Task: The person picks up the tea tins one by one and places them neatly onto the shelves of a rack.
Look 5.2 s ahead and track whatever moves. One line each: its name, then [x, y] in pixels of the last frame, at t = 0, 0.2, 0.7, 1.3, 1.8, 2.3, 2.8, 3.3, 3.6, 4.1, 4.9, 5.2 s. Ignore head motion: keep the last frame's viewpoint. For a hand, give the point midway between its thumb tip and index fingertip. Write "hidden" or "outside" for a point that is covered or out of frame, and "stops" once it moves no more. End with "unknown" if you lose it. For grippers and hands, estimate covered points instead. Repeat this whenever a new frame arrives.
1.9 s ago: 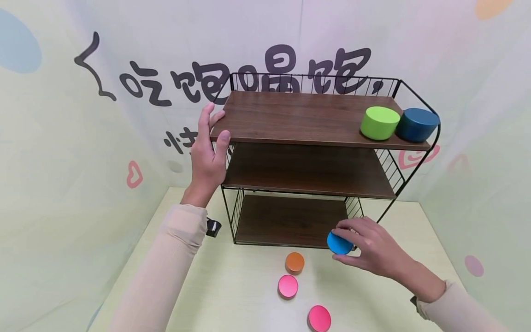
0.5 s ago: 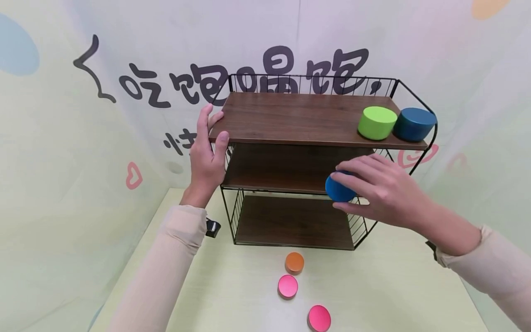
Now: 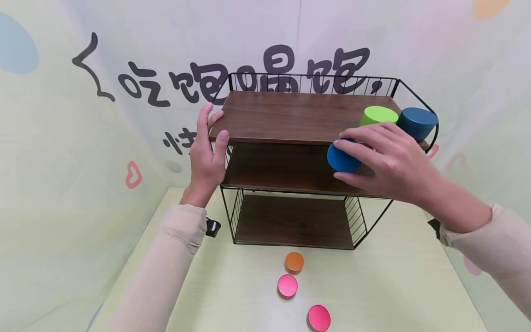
blue round tea tin: [344, 157] [343, 148] [343, 132] [341, 122] stops
right hand: [327, 162] [326, 154] [329, 133] [328, 121] [332, 118] [350, 137] [343, 183] [329, 220] [326, 233] [320, 247] [309, 279] [308, 288]

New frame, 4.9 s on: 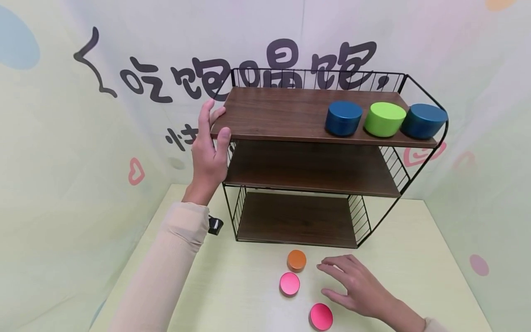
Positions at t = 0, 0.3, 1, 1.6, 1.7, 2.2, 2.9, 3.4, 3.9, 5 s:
red round tea tin: [321, 317] [321, 317] [321, 317] [320, 318] [321, 318] [320, 318] [319, 306] [318, 294] [319, 282] [319, 256]
right hand: [312, 278] [310, 288] [305, 314] [305, 321] [305, 321] [304, 321] [304, 304] [304, 293] [304, 282] [305, 259]

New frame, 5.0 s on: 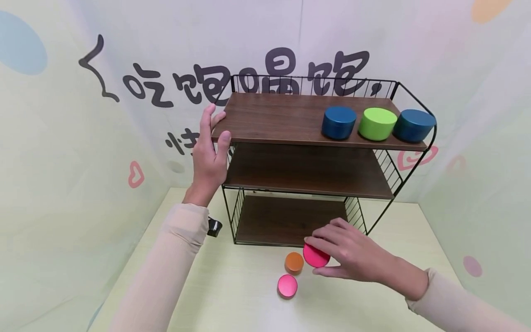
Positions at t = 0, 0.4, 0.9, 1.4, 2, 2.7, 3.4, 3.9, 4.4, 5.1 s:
red round tea tin: [316, 254] [311, 233] [312, 207] [308, 171] [304, 136] [302, 123] stops
right hand: [302, 258] [299, 238] [297, 212] [293, 177] [288, 139] [288, 123] [287, 117] [308, 111] [312, 143] [302, 195]

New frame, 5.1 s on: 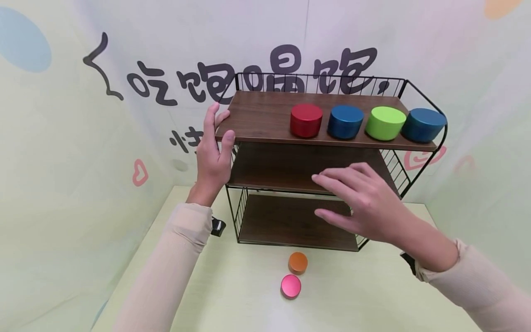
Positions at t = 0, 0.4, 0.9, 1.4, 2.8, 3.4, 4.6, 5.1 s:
red round tea tin: [290, 287] [290, 287] [290, 287] [290, 287] [290, 287] [292, 285] [286, 285] [284, 274]
right hand: [306, 196] [301, 218] [292, 242] [290, 256] [284, 287] [283, 289] [277, 288] [275, 277]

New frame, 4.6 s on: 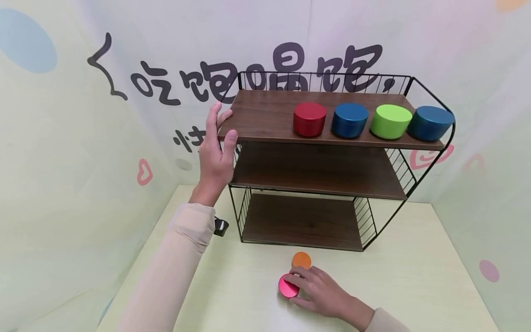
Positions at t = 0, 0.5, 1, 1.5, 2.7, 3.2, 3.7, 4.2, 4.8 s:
red round tea tin: [289, 286] [286, 274] [284, 267] [279, 256] [274, 219] [273, 182] [272, 151] [273, 127] [272, 118]
right hand: [280, 288] [278, 277] [276, 272] [271, 259] [267, 225] [266, 190] [264, 158] [264, 134] [262, 120]

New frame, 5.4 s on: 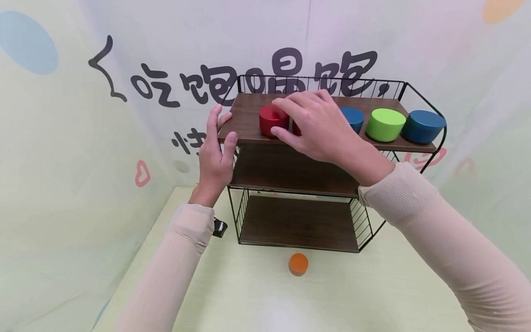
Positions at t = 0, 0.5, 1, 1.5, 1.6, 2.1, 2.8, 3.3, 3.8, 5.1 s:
right hand: [266, 118] [279, 116] [289, 171] [289, 210] [288, 218] [286, 232] [289, 244] [289, 256] [290, 262] [284, 263]

